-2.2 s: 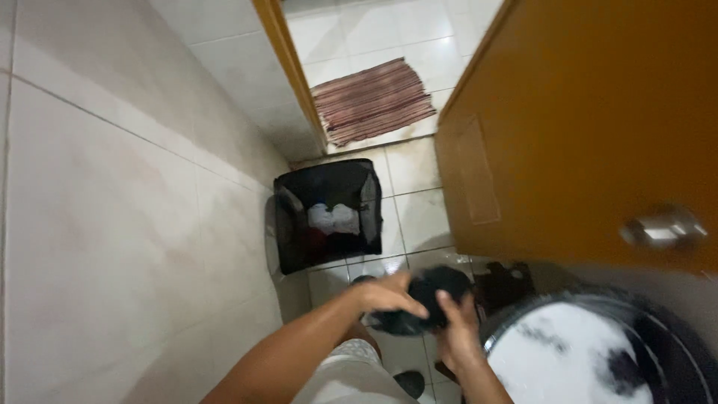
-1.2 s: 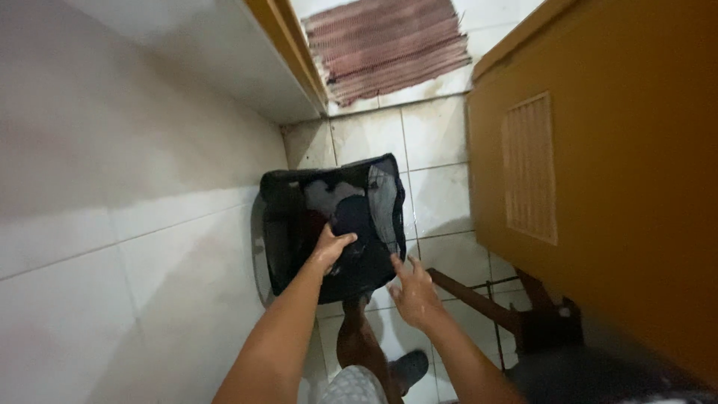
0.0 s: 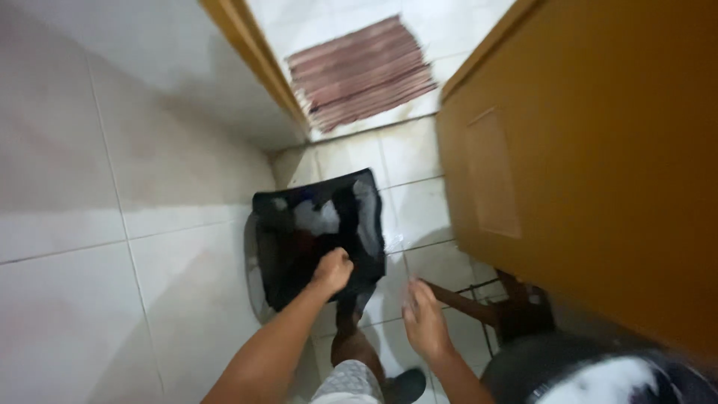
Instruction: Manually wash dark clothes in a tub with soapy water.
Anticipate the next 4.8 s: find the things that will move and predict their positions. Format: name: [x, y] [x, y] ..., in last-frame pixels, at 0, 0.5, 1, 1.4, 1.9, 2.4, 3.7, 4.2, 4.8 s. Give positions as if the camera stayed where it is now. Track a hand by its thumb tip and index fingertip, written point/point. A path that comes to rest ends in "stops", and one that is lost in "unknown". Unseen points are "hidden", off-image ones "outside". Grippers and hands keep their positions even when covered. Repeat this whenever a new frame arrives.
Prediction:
black mesh laundry hamper: [319, 240] outside stops
wet black garment: hidden hidden hidden [487, 403] outside outside outside outside outside
left hand: [349, 263]/[344, 257] [454, 335]/[454, 331] [413, 337]/[417, 321] [491, 401]/[489, 400] outside outside outside outside outside
right hand: [407, 305]/[407, 287] [498, 382]/[503, 365] outside outside outside outside outside outside outside

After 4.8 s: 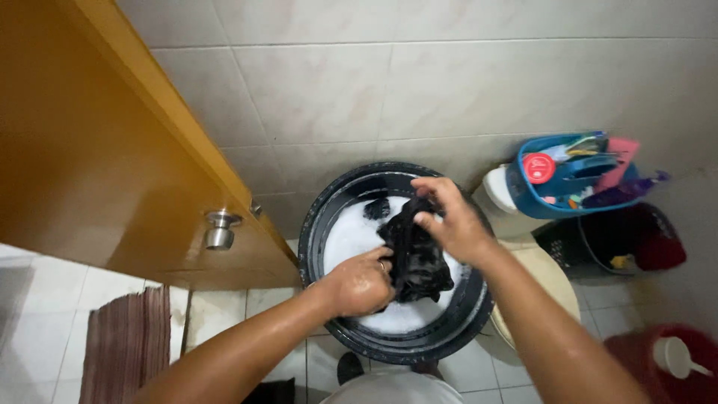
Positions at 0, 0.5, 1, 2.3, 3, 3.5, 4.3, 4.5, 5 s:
wet black garment: [417, 254] [410, 271] [413, 255] [410, 279] [420, 248] [416, 251] [408, 254] [414, 257] [413, 267]
left hand: [378, 295]/[372, 293] [410, 266]/[399, 273] [353, 262]/[352, 253] [407, 259]/[413, 266] [420, 262]/[409, 271] [406, 276]/[401, 266] [365, 280]/[362, 263] [392, 264]/[403, 260] [395, 257]/[401, 263]
right hand: [419, 225]/[416, 198] [410, 297]/[413, 272] [487, 216]/[484, 219] [408, 271]/[407, 269] [427, 224]/[420, 218] [442, 220]/[439, 215] [459, 236]/[437, 236] [418, 293]/[416, 290] [415, 250]/[423, 254]

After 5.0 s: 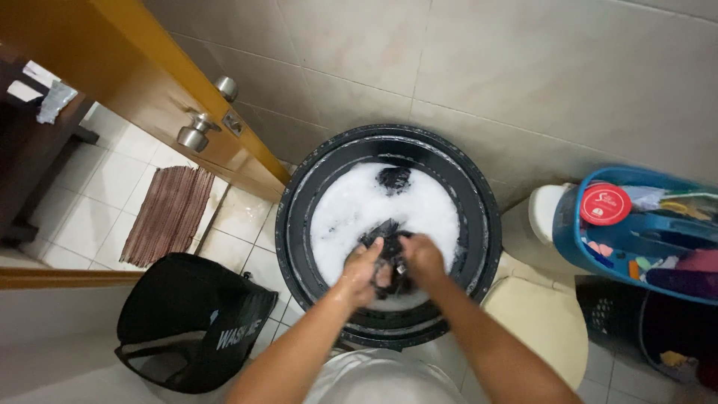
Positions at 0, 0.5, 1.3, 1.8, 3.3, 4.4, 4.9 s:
wet black garment: [388, 260] [362, 247] [362, 267] [388, 265] [382, 262] [393, 255] [404, 247]
left hand: [371, 241]/[375, 251] [384, 265]/[392, 257] [350, 250]/[366, 251] [377, 261]/[387, 251] [382, 251]/[397, 254] [354, 237]/[356, 231] [384, 240]/[393, 253]
right hand: [402, 245]/[410, 253] [373, 253]/[388, 258] [388, 282]/[386, 250] [342, 318]/[352, 300] [384, 248]/[388, 249] [442, 228]/[430, 237] [398, 228]/[404, 242]

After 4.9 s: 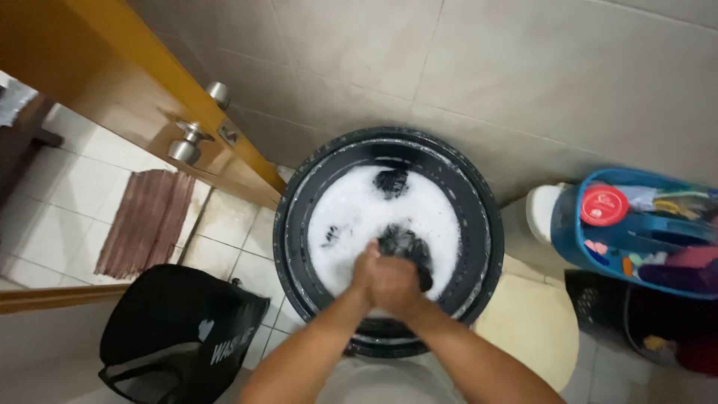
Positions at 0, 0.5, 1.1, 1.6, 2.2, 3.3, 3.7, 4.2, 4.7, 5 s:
wet black garment: [404, 254] [376, 266] [372, 270] [348, 251] [344, 271] [350, 273] [342, 278] [519, 231] [372, 261] [361, 265]
left hand: [383, 246]/[392, 259] [366, 238]/[347, 229] [367, 231]/[387, 251] [322, 219]/[353, 226] [357, 250]/[368, 263] [352, 264]/[363, 271] [354, 257]/[358, 257] [370, 259]/[379, 234] [360, 238]/[366, 240] [360, 257]/[368, 254]
right hand: [398, 234]/[404, 248] [393, 244]/[400, 252] [330, 302]/[336, 290] [372, 279]/[379, 252] [347, 243]/[354, 253] [351, 263]/[353, 261] [336, 276]/[343, 261] [559, 217]/[576, 241] [387, 269]/[401, 251] [358, 272]/[363, 270]

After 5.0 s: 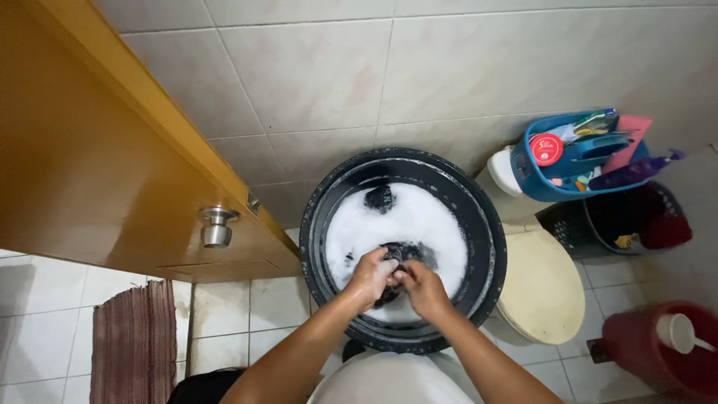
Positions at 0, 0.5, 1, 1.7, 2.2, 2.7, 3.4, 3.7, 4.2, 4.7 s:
wet black garment: [397, 267] [406, 266] [394, 248] [381, 261] [412, 269] [411, 279] [407, 263] [406, 285] [401, 282] [373, 260]
left hand: [394, 260]/[398, 256] [386, 240]/[394, 236] [423, 278]/[415, 259] [341, 254]/[339, 256] [380, 256]/[389, 264] [393, 312]/[391, 305] [338, 291]/[334, 281] [386, 257]/[395, 270] [389, 306]/[382, 302] [342, 235]/[347, 234]
right hand: [398, 274]/[400, 271] [431, 268]/[432, 258] [439, 253]/[433, 245] [423, 261]/[412, 248] [391, 258]/[394, 263] [424, 263]/[420, 259] [401, 255]/[387, 252] [395, 254]/[399, 257] [404, 274]/[400, 266] [428, 265]/[418, 261]

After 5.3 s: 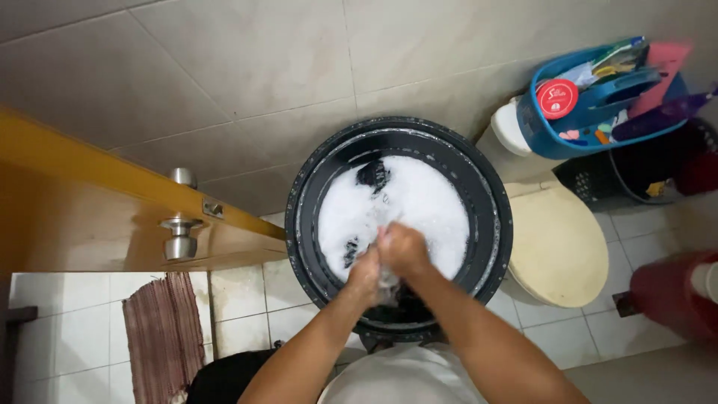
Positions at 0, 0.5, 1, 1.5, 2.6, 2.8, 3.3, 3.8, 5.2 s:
wet black garment: [388, 285] [393, 269] [409, 247] [428, 253] [407, 241] [427, 238] [423, 251] [428, 232] [405, 234]
left hand: [385, 241]/[391, 240] [398, 261]/[396, 249] [416, 231]/[407, 245] [413, 236]/[412, 234] [370, 251]/[377, 251] [388, 234]/[404, 231] [416, 235]/[421, 232] [391, 245]/[403, 239] [352, 244]/[347, 245]
right hand: [343, 302]/[354, 297] [401, 248]/[399, 251] [405, 241]/[404, 235] [413, 237]/[407, 222] [453, 194]/[437, 199] [424, 237]/[413, 248] [418, 235]/[421, 225] [419, 259]/[422, 258] [456, 202]/[441, 197]

